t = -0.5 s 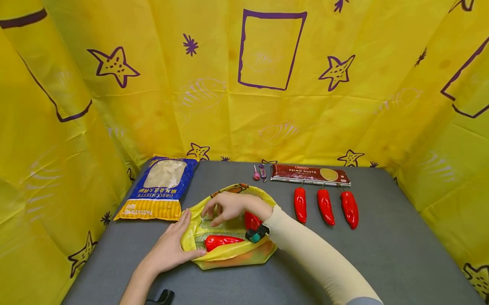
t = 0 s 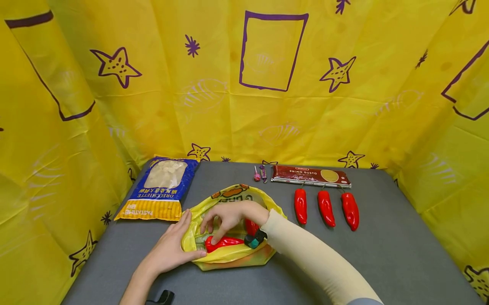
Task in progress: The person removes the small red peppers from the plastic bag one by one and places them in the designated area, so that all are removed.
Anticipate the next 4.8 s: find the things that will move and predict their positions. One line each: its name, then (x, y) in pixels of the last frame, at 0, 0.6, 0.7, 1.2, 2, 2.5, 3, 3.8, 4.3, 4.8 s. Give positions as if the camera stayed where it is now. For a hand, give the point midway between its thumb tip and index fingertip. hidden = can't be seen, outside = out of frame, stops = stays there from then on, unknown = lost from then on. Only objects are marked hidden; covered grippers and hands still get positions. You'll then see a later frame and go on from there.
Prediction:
small red pepper: (222, 243) (223, 242) (223, 242) (227, 237) (230, 233) (238, 223) (244, 209) (274, 208) (306, 210) (341, 212)
right hand: (203, 242) (209, 247) (209, 246) (208, 243) (210, 234) (218, 220) (231, 202) (265, 195) (300, 196) (339, 198)

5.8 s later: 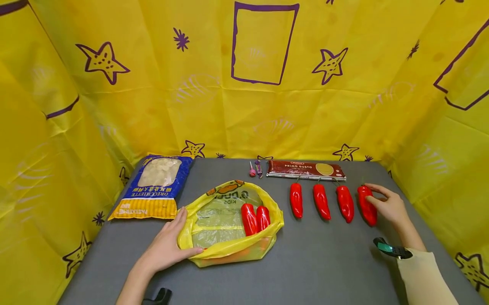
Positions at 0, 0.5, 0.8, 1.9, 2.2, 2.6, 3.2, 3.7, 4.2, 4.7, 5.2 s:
right hand: (366, 191) (366, 190) (367, 190) (356, 185) (338, 183) (310, 183) (258, 180) (226, 180) (204, 197) (202, 238) (203, 250)

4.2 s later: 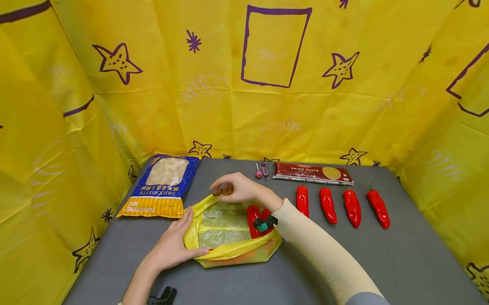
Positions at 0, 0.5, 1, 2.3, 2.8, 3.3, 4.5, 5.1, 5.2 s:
small red pepper: hidden (213, 251) (213, 251) (221, 246) (225, 244) (226, 235) (230, 207) (239, 198) (242, 198)
right hand: (210, 197) (208, 239) (209, 251) (205, 254) (210, 252) (205, 235) (214, 197) (227, 185) (230, 185)

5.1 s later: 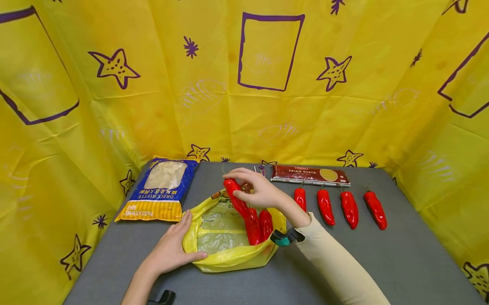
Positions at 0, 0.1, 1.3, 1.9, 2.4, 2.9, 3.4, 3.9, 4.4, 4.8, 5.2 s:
small red pepper: (238, 200) (240, 200) (305, 223) (318, 244) (319, 252) (318, 248) (319, 245) stops
right hand: (225, 187) (228, 187) (303, 209) (314, 227) (313, 234) (314, 232) (312, 232) (315, 230) (318, 222) (302, 203) (276, 189)

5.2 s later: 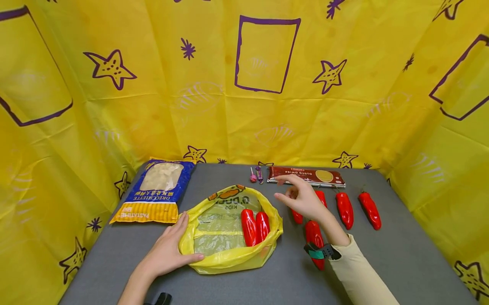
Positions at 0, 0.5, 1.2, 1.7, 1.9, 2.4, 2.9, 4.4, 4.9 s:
small red pepper: (248, 228) (248, 228) (248, 228) (248, 228) (249, 228) (246, 227) (240, 226) (237, 219) (240, 216)
right hand: (272, 189) (243, 183) (230, 195) (237, 208) (238, 213) (233, 215) (227, 214) (227, 206) (229, 201)

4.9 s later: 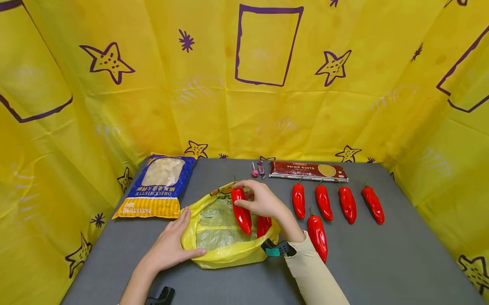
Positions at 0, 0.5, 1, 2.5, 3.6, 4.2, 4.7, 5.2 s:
small red pepper: (241, 212) (254, 211) (279, 215) (344, 243) stops
right hand: (231, 197) (244, 193) (272, 197) (340, 224) (340, 226) (341, 225) (347, 223) (330, 209)

